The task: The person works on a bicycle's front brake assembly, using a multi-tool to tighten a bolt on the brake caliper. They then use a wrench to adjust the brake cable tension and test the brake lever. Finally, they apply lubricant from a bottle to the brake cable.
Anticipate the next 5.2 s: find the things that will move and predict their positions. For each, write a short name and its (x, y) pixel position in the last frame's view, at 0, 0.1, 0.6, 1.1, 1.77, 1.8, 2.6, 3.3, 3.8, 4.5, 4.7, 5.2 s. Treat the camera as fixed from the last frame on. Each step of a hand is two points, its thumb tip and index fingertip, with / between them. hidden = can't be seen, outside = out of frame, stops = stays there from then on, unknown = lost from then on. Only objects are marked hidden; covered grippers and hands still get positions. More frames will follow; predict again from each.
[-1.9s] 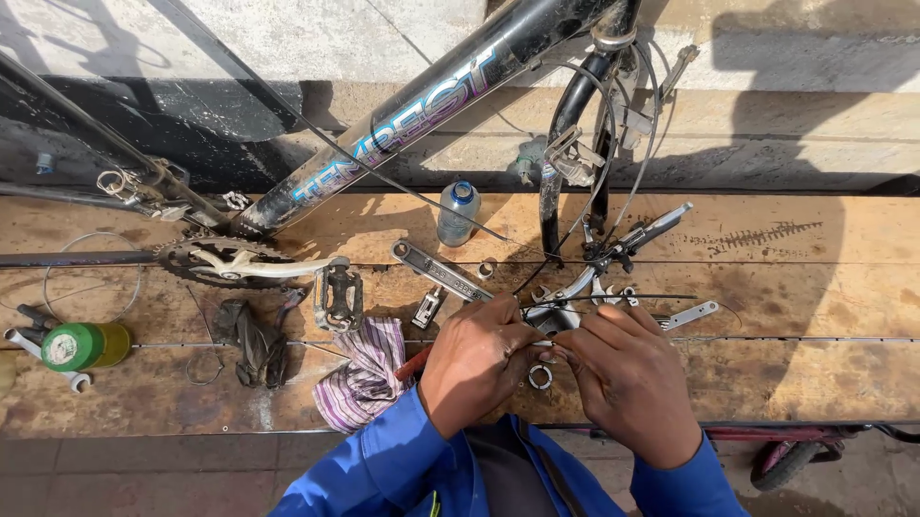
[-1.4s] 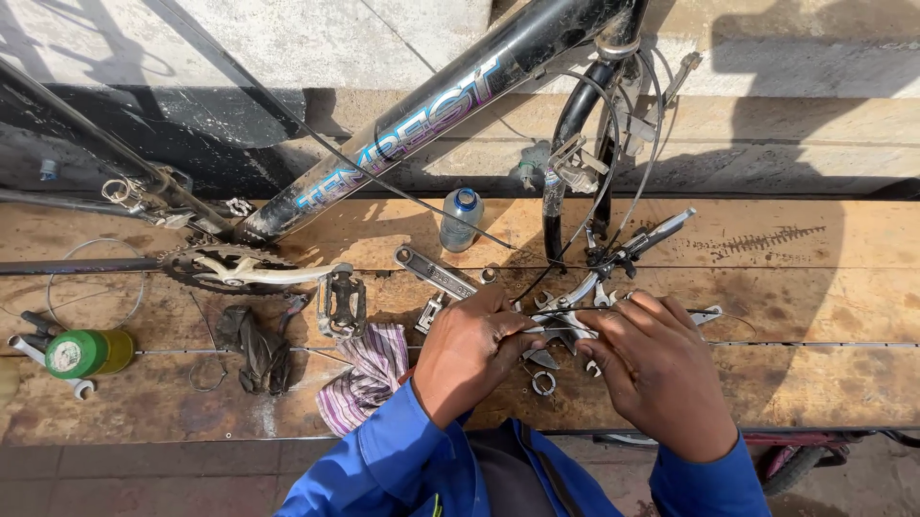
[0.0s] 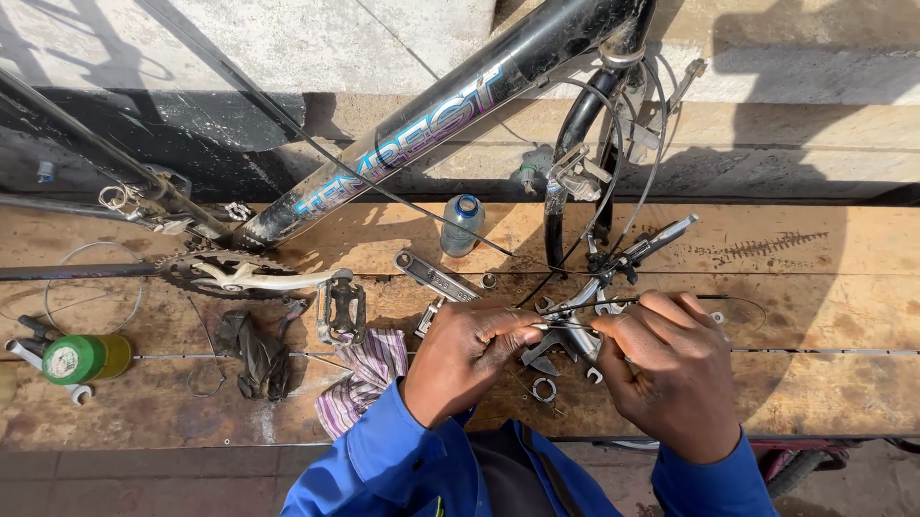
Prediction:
brake cable with black housing: (572, 307) (571, 305) (568, 322) (581, 309) (576, 304) (578, 304) (589, 309) (584, 311) (538, 289) (541, 291) (526, 298) (511, 247)
left hand: (536, 331)/(544, 326) (533, 327)/(544, 325) (549, 329)/(554, 323) (548, 334)/(546, 325) (565, 327)/(566, 331) (565, 327)/(567, 326) (576, 342)/(577, 337) (572, 332)/(558, 366) (518, 284)/(529, 311) (528, 312)/(486, 357) (498, 297)/(480, 348) (440, 284)/(450, 292)
right hand: (613, 329)/(601, 334) (611, 327)/(598, 330) (601, 344)/(593, 310) (638, 321)/(625, 338) (595, 326)/(591, 305) (596, 330)/(596, 295) (642, 320)/(620, 339) (638, 320)/(604, 334) (540, 409)/(539, 415) (577, 430)/(544, 454) (603, 443)/(578, 472) (665, 477)/(635, 498)

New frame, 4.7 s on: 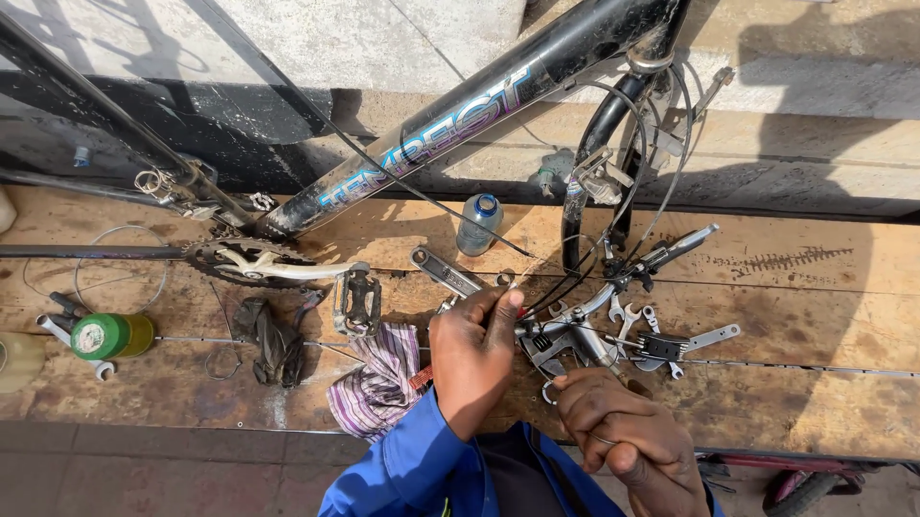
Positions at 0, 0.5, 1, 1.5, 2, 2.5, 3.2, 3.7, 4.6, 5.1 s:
brake cable with black housing: (543, 294) (531, 244) (509, 247) (475, 261) (451, 279) (468, 291) (468, 305) (482, 309) (597, 253) (587, 285)
curved silver cable guide tube: hidden hidden hidden hidden hidden hidden hidden hidden (562, 236) (555, 287)
left hand: (516, 292)/(495, 342) (458, 277)/(467, 286) (425, 271)/(445, 254) (413, 273)/(431, 275) (410, 276)/(426, 292) (437, 276)/(446, 300) (450, 297)/(452, 320) (465, 305)/(466, 314) (456, 277)/(465, 296) (475, 293)/(436, 329)
right hand: (616, 439)/(588, 468) (677, 479)/(644, 499) (559, 394)/(552, 393) (501, 279)/(499, 249) (481, 275)/(466, 290) (493, 284)/(465, 286) (500, 303)/(466, 291) (505, 305)/(479, 317) (604, 253)/(581, 249) (580, 285)/(563, 293)

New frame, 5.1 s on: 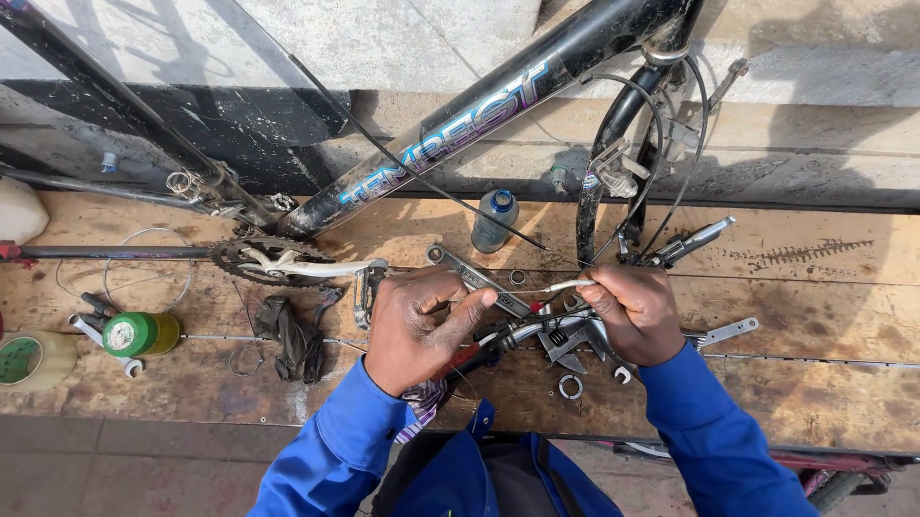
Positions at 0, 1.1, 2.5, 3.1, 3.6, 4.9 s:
brake cable with black housing: (601, 281) (560, 236) (543, 277) (541, 289) (526, 308) (552, 326)
curved silver cable guide tube: (569, 284) (526, 231) (536, 263) (555, 294) hidden hidden
left hand: (492, 290)/(455, 325) (426, 289)/(395, 337) (447, 325)/(395, 360) (447, 351)/(388, 383) (464, 351)/(405, 390) (353, 250)/(396, 232)
right hand: (593, 282)/(577, 290) (563, 254)/(565, 239) (521, 320)/(519, 329) (679, 336)/(669, 331) (563, 318)/(550, 317) (550, 372)/(540, 358)

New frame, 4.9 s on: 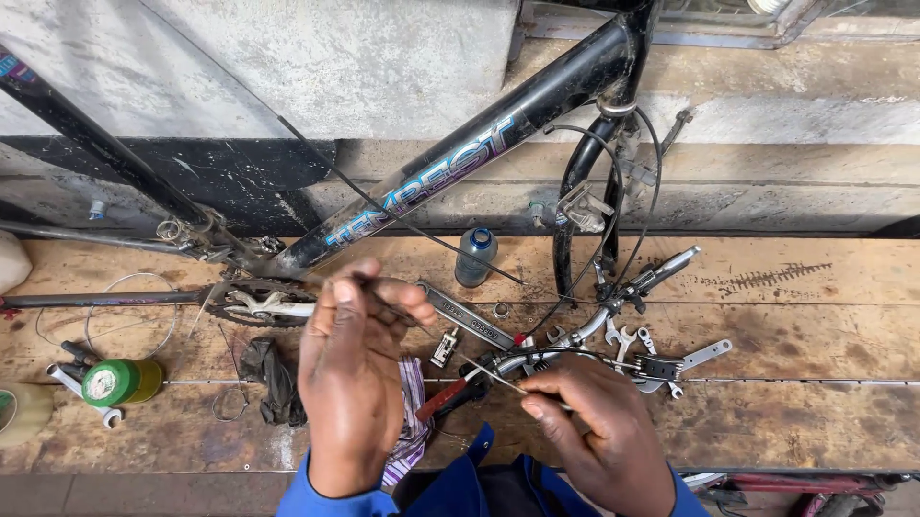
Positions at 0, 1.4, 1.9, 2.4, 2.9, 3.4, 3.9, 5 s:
brake cable with black housing: (529, 352) (669, 205) (698, 215) (691, 216) (710, 153) (659, 171) (668, 147) (569, 259)
curved silver cable guide tube: hidden (694, 155) (718, 184) hidden hidden hidden hidden hidden
left hand: (341, 287)/(380, 269) (672, 274)/(661, 277) (743, 280)/(731, 257) (693, 232)/(709, 201) (728, 149)/(704, 148) (721, 152)/(673, 141) (668, 135)/(661, 144) (659, 137)/(666, 118)
right hand: (530, 397)/(521, 384) (719, 299)/(712, 288) (804, 263)/(810, 263) (754, 162)/(742, 161) (726, 146)/(706, 157) (698, 123)/(702, 122) (691, 117)/(699, 125) (686, 117)/(686, 107)

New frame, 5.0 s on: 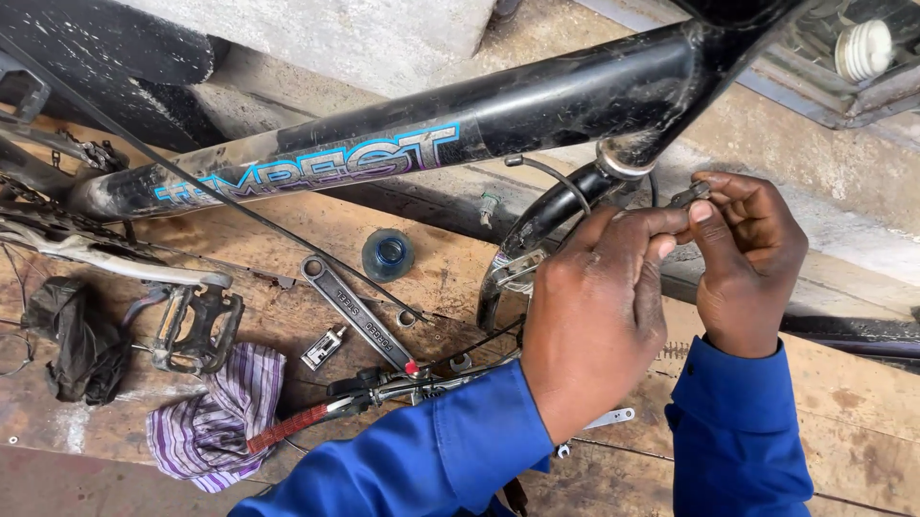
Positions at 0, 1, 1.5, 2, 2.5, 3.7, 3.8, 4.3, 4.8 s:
brake cable with black housing: (482, 342) (485, 328) (493, 332) (494, 346) (527, 342) (553, 404) (556, 411) (534, 343) (661, 220)
curved silver cable guide tube: hidden hidden hidden hidden (634, 299) (550, 225) (551, 231) (587, 227) hidden
left hand: (658, 246)/(678, 219) (667, 253)/(678, 193) (668, 232)/(670, 211) (669, 292)/(661, 234) (642, 366)/(622, 308) (603, 216)/(606, 209) (620, 212)/(612, 221) (659, 227)/(641, 233) (681, 224)/(661, 226)
right hand: (698, 200)/(702, 182) (692, 203)/(703, 188) (715, 191)/(703, 178) (724, 226)/(717, 236) (704, 305)/(699, 312) (768, 298)/(818, 250) (774, 275)/(800, 231) (729, 188)/(713, 197) (728, 222)/(712, 227)

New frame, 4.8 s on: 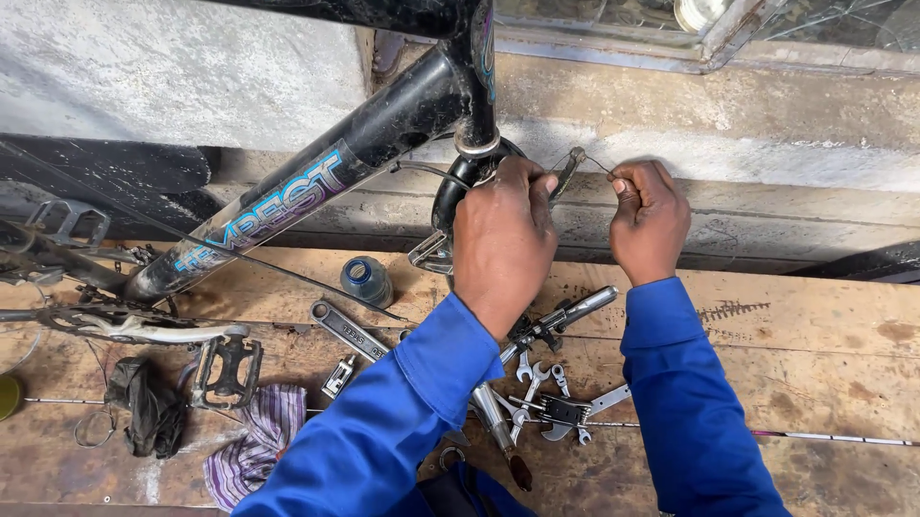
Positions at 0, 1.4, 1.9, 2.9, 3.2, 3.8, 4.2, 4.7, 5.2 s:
brake cable with black housing: (553, 184) (480, 304) (476, 308) (465, 313) (469, 308) (601, 147) (609, 146) (612, 146) (622, 143)
black folding multi-tool: (563, 411) (563, 411) (563, 411) (553, 413) (581, 410) (617, 386) (636, 302) (623, 278) (637, 275)
left hand: (543, 178)/(536, 186) (392, 392)/(398, 422) (390, 412)/(385, 400) (381, 417)/(387, 407) (405, 400)/(409, 383) (569, 225)/(568, 131) (549, 207)/(570, 127) (536, 188)/(574, 136) (549, 193)/(569, 149)
right hand: (628, 173)/(614, 181) (656, 390)/(619, 436) (587, 408)/(598, 380) (551, 431)/(550, 394) (572, 416)/(578, 392) (617, 372)/(616, 343) (625, 309)/(633, 277) (602, 285)/(622, 241) (606, 279)/(632, 228)

